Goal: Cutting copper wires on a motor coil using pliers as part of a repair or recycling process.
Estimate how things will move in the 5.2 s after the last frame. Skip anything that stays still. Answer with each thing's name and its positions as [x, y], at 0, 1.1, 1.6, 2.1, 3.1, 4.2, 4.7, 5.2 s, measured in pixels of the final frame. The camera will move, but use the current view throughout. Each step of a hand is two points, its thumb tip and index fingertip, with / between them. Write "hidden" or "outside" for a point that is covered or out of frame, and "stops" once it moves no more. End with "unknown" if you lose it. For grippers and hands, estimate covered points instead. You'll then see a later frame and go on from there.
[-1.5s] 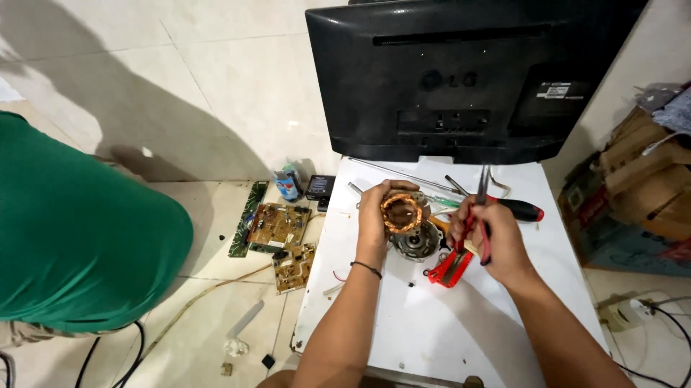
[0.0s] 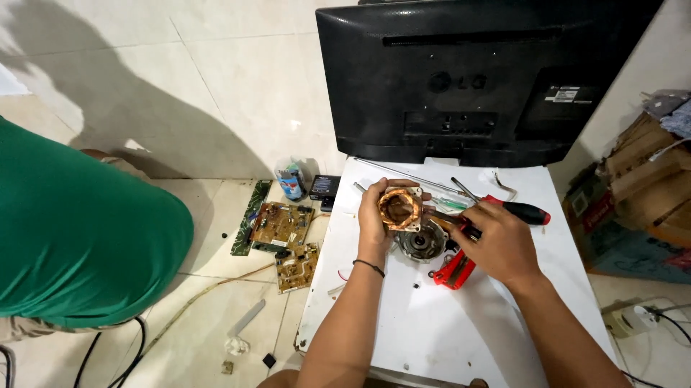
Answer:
motor stator with copper windings: [401, 209] [401, 206] [408, 208] [419, 215] [429, 202] [422, 197] [416, 194] [412, 194]
left hand: [384, 176]/[419, 179] [385, 179]/[405, 184] [392, 177]/[416, 185] [412, 188]/[426, 185] [453, 225]/[443, 184] [418, 188]/[429, 171] [413, 188]/[420, 169] [430, 195]/[420, 168]
right hand: [458, 230]/[466, 224] [454, 233]/[464, 224] [449, 233]/[463, 242] [445, 237]/[460, 244] [455, 225]/[470, 242] [459, 221]/[473, 214] [461, 222]/[476, 214] [465, 225]/[477, 215]

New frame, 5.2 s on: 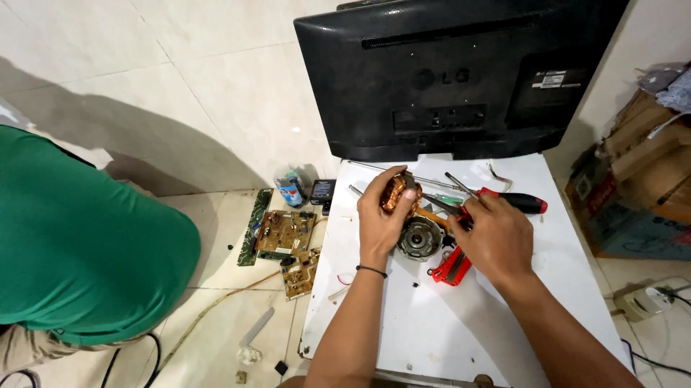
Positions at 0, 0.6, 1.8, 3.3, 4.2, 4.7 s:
red and black long-nose pliers: [456, 212] [459, 213] [457, 215] [464, 198] [453, 200] [449, 201]
left hand: [416, 194]/[406, 167] [422, 193]/[405, 169] [376, 179]/[389, 182] [378, 156]/[392, 162] [376, 175]/[394, 163] [362, 175]/[379, 172]
right hand: [458, 220]/[470, 209] [461, 220]/[475, 213] [448, 219]/[460, 216] [456, 205]/[462, 205] [449, 202]/[457, 197] [447, 204]/[459, 197]

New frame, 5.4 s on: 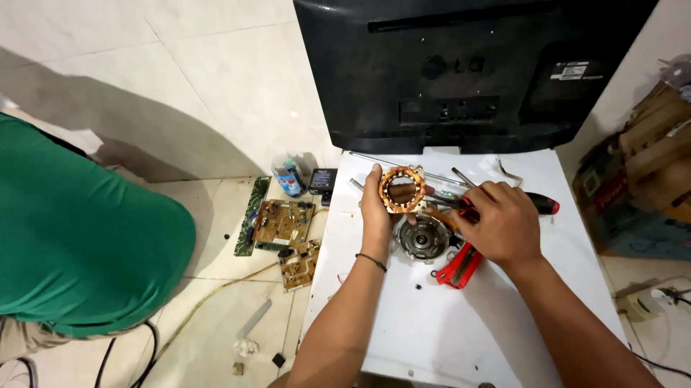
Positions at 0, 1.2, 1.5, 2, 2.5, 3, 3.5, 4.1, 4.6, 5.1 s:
motor stator with copper windings: [402, 190] [399, 201] [397, 204] [398, 212] [395, 206] [394, 204] [404, 188] [400, 195] [393, 192] [395, 187]
left hand: [383, 159]/[397, 168] [374, 177]/[382, 182] [373, 184]/[383, 186] [373, 191]/[396, 191] [371, 185]/[382, 184] [368, 181]/[376, 185] [380, 166]/[383, 175] [377, 166]/[384, 174] [364, 170]/[374, 177] [363, 171]/[388, 154]

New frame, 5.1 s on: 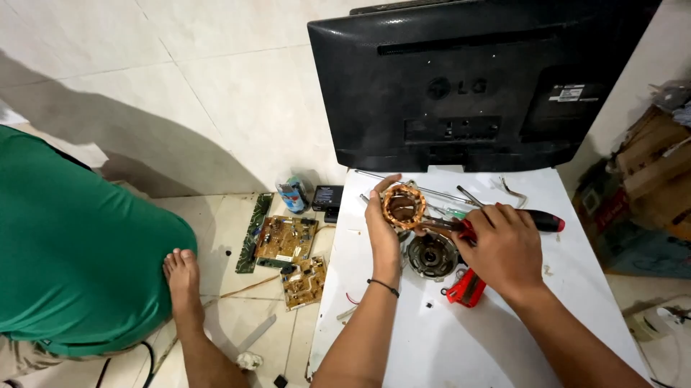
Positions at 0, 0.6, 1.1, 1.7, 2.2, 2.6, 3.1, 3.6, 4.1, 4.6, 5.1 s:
motor stator with copper windings: [403, 206] [412, 213] [412, 213] [411, 212] [413, 216] [417, 223] [420, 223] [415, 215] [411, 207] [413, 217] [409, 219]
red and black long-nose pliers: [461, 227] [465, 232] [465, 233] [465, 242] [467, 243] [470, 249] [471, 244] [467, 244] [467, 230] [465, 237] [461, 242]
left hand: [371, 190]/[396, 174] [399, 189]/[422, 198] [406, 178]/[413, 192] [384, 191]/[409, 204] [385, 186]/[409, 198] [393, 189]/[413, 205] [405, 193]/[413, 205] [387, 188]/[416, 186] [383, 182]/[413, 176] [398, 189]/[417, 191] [388, 190]/[411, 192]
right hand: [462, 236]/[471, 217] [473, 238]/[478, 226] [467, 242]/[474, 226] [458, 248]/[466, 240] [456, 248]/[468, 244] [454, 257]/[470, 255] [460, 250]/[471, 239] [453, 250]/[468, 249] [457, 236]/[466, 230] [460, 243]/[467, 229] [453, 246]/[463, 241]

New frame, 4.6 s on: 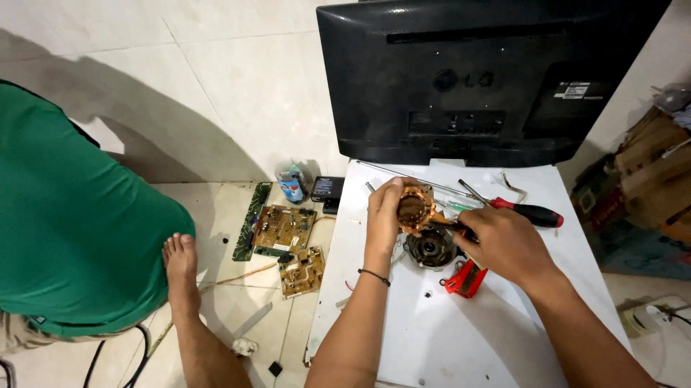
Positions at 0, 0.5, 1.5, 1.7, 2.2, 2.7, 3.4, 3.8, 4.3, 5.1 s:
motor stator with copper windings: [415, 208] [410, 210] [412, 210] [412, 208] [419, 212] [422, 213] [377, 189] [384, 187] [388, 189] [389, 190]
red and black long-nose pliers: [464, 230] [460, 235] [454, 236] [456, 235] [457, 235] [460, 240] [477, 212] [525, 191] [469, 175] [469, 182]
left hand: [400, 179]/[419, 182] [390, 180]/[413, 183] [395, 185]/[415, 184] [398, 189]/[416, 182] [404, 192]/[425, 182] [405, 188]/[427, 187] [346, 177]/[367, 168] [358, 179]/[373, 166] [363, 179]/[377, 168] [364, 180]/[379, 169]
right hand: [459, 236]/[466, 222] [452, 238]/[462, 234] [449, 242]/[459, 233] [450, 240]/[460, 231] [451, 241]/[463, 239] [453, 249]/[467, 250] [463, 215]/[486, 207] [524, 185]/[526, 182] [464, 179]/[463, 172] [482, 244]/[488, 241]

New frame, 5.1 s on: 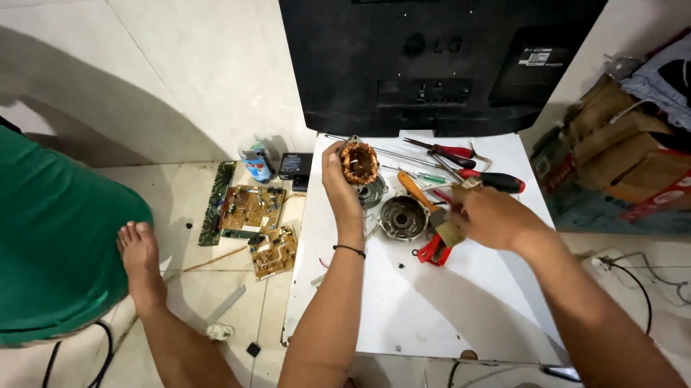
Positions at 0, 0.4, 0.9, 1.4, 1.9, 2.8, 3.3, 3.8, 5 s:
motor stator with copper windings: [358, 163] [361, 167] [362, 168] [369, 168] [377, 168] [383, 172] [383, 172] [387, 173] [378, 180]
red utility knife: [441, 244] [436, 249] [461, 267] [434, 191] [413, 189] [417, 191] [415, 190] [415, 190] [424, 196]
left hand: [331, 153]/[347, 141] [332, 153]/[358, 142] [332, 152]/[357, 145] [336, 154]/[361, 145] [350, 157]/[371, 147] [353, 160]/[373, 149] [354, 163]/[375, 152] [360, 164]/[378, 152] [346, 159]/[376, 152]
right hand: [452, 213]/[458, 209] [452, 229]/[458, 221] [449, 243]/[464, 228] [427, 199]/[424, 171] [418, 199]/[414, 176] [419, 199]/[418, 179] [418, 198]/[419, 177] [420, 199]/[419, 178] [417, 204]/[422, 181]

